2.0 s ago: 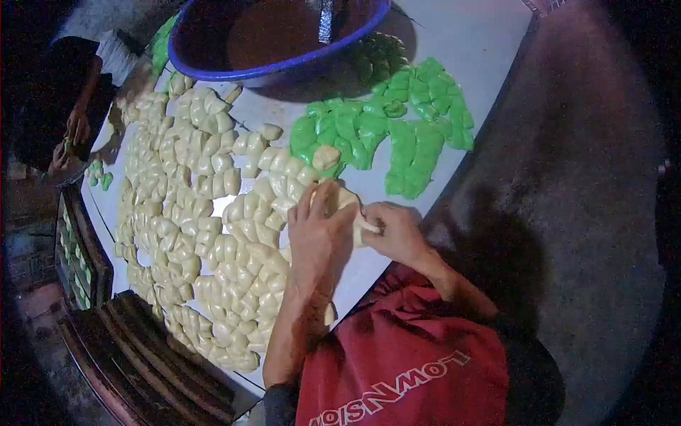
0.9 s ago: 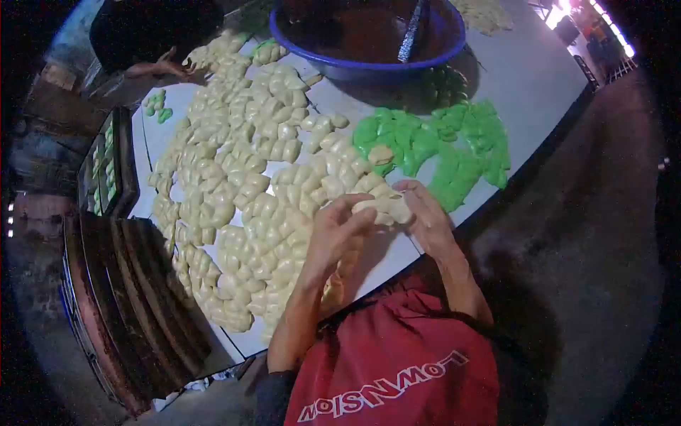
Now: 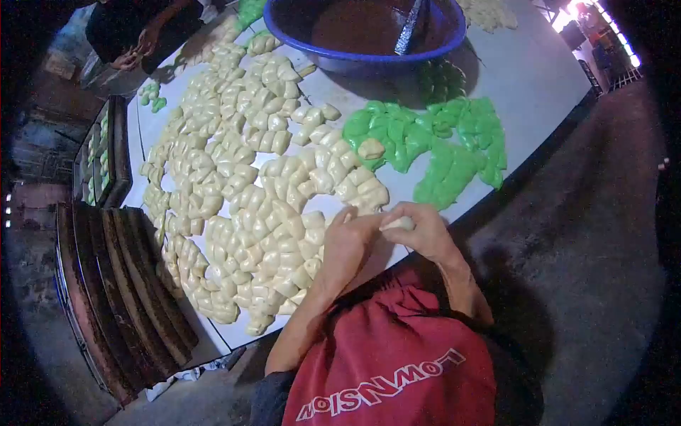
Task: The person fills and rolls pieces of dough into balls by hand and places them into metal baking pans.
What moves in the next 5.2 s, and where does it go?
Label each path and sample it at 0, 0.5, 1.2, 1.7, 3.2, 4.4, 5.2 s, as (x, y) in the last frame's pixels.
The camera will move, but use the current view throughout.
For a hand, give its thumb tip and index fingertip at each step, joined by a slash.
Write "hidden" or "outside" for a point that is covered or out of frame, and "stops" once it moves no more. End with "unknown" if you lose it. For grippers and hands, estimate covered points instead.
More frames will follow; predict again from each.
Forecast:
cream dough piece: (398, 224) (386, 191) (381, 105) (360, 60) (162, 288) (146, 312) (57, 277)
left hand: (378, 240)/(386, 212) (392, 210)/(370, 186) (419, 114)/(368, 79) (359, 138)/(356, 133) (156, 292)/(161, 280) (142, 302)/(148, 292) (180, 309)/(187, 299)
right hand: (388, 234)/(387, 225) (396, 193)/(384, 180) (392, 79)/(384, 81) (361, 61)/(363, 63) (178, 298)/(165, 290) (152, 318)/(132, 318) (64, 281)/(63, 278)

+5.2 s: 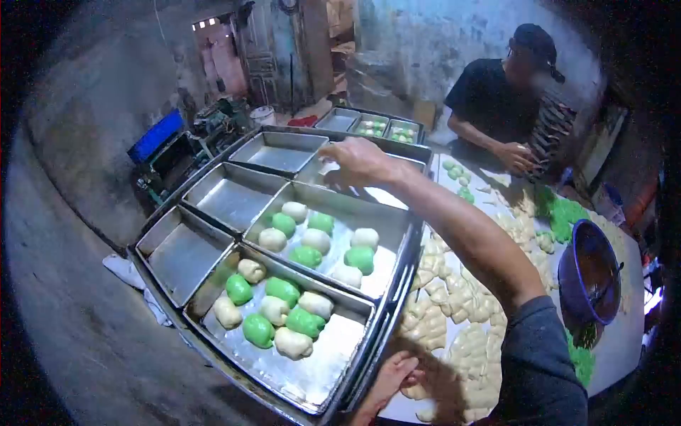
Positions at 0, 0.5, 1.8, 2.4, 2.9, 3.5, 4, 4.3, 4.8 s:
cream dough piece: hidden hidden (551, 380) (559, 379) (553, 387) (561, 387) (584, 374) (575, 368) (598, 336)
left hand: (414, 359)/(418, 356) (441, 370)/(439, 365) (548, 376)/(559, 370) (558, 375)/(563, 370) (554, 374)/(556, 371) (551, 386)/(565, 374) (568, 387)/(575, 367) (574, 370)/(571, 361) (604, 344)/(598, 328)
right hand: (334, 177)/(326, 171) (503, 258)/(495, 237) (547, 382)/(551, 379) (553, 380)/(556, 375) (549, 394)/(552, 389) (558, 386)/(562, 383) (586, 381)/(585, 370) (576, 370)/(578, 364) (609, 328)/(606, 326)

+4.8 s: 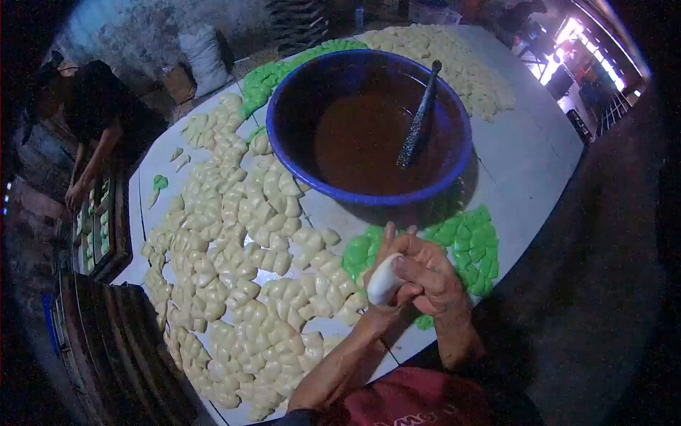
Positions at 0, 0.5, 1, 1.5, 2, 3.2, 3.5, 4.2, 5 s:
cream dough piece: (384, 279) (366, 191) (345, 188) (223, 330) (176, 379) (55, 354) (63, 316) (59, 328) hidden
left hand: (424, 276)/(401, 234) (352, 279)/(351, 265) (337, 266)/(341, 250) (216, 337)/(223, 326) (164, 372)/(169, 361) (144, 383)/(145, 364) (194, 388)/(200, 376) (183, 392)/(189, 380) (210, 394)/(212, 380)
right hand: (399, 261)/(390, 256) (364, 191)/(367, 187) (338, 162)/(336, 169) (234, 349)/(218, 320) (183, 389)/(175, 377) (55, 358)/(52, 346) (62, 314)/(62, 305) (67, 331)/(65, 326) (136, 353)/(133, 342)

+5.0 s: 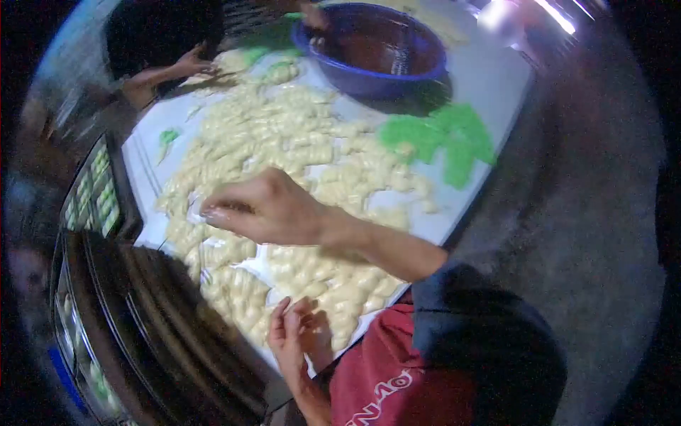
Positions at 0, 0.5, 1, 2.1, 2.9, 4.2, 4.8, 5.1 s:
green dough piece: hidden (497, 152) (501, 149) (510, 153) (526, 136) (475, 109) (398, 61) (384, 81)
left hand: (296, 312)/(289, 298) (444, 198)/(435, 189) (480, 158)/(476, 150) (498, 167)/(502, 154) (496, 170)/(503, 139) (468, 117)/(453, 100) (432, 120)/(420, 113) (413, 133)/(406, 132)
right hand: (220, 223)/(213, 212) (480, 185)/(481, 183) (491, 159)/(499, 153) (503, 161)/(501, 157) (529, 150)/(520, 142) (473, 124)/(467, 116) (395, 62)/(391, 60) (389, 90)/(380, 89)

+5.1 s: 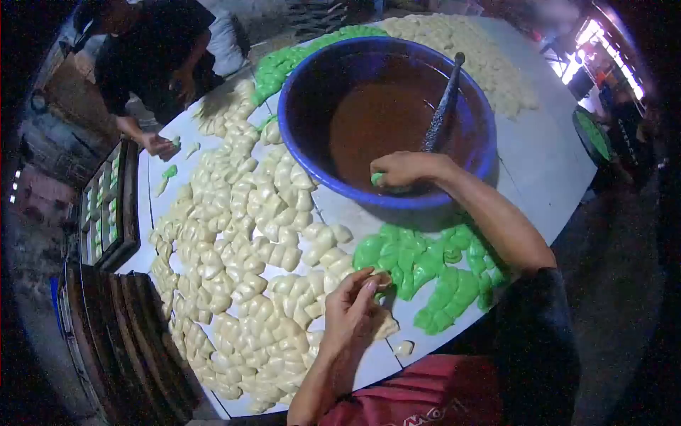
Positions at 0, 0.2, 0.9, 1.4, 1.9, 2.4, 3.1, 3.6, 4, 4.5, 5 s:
cream dough piece: hidden hidden hidden (71, 302) (71, 302) (71, 302) (71, 302) (71, 302) (70, 303) (69, 304) (121, 372)
green dough piece: (379, 179) (386, 179) (248, 318) (194, 368) (172, 374) (176, 378) (157, 380) (55, 320) (70, 320) stops
left hand: (373, 283)/(374, 270) (371, 284)/(371, 271) (232, 328)/(242, 317) (173, 360)/(180, 349) (172, 379)/(169, 369) (167, 381)/(170, 368) (146, 377)/(151, 360) (189, 383)/(199, 371) (190, 381)/(199, 368) (184, 381)/(192, 369) (137, 378)/(129, 358)
right hand: (384, 191)/(379, 183) (370, 174)/(372, 174) (253, 339)/(240, 307) (193, 371)/(182, 358) (175, 381)/(167, 373) (164, 372)/(171, 371) (163, 388)/(146, 385) (54, 322)/(52, 311) (71, 318)/(70, 311) (66, 305)/(66, 297) (125, 372)/(115, 372)

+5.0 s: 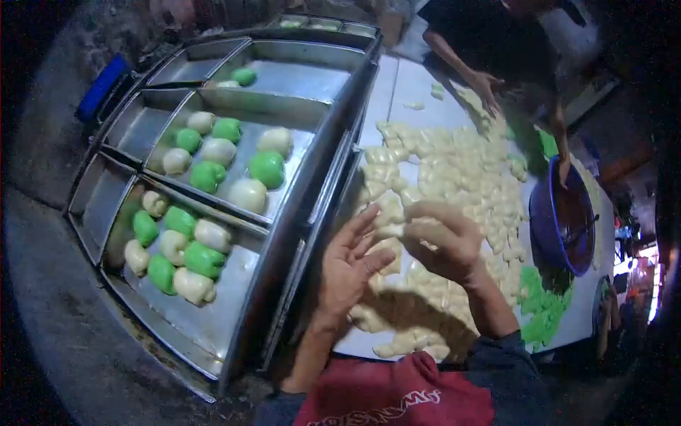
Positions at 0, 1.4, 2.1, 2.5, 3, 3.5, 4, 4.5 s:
cream dough piece: (392, 228) (254, 37) (248, 60) hidden hidden hidden hidden hidden
cream dough piece: hidden hidden hidden hidden (475, 336) (498, 356) (499, 344) (556, 318)
left hand: (392, 253)/(380, 217) (381, 273)/(385, 270) (372, 288)/(374, 280) (369, 318)/(370, 314) (450, 336)/(452, 328) (471, 340)/(476, 330) (497, 346)/(499, 333) (556, 330)/(557, 295)
right hand: (405, 234)/(409, 223) (256, 30)/(263, 31) (280, 34)/(278, 26) (506, 290)/(507, 281) (473, 346)/(480, 338) (501, 355)/(498, 347) (497, 345)/(498, 338) (567, 314)/(564, 310)

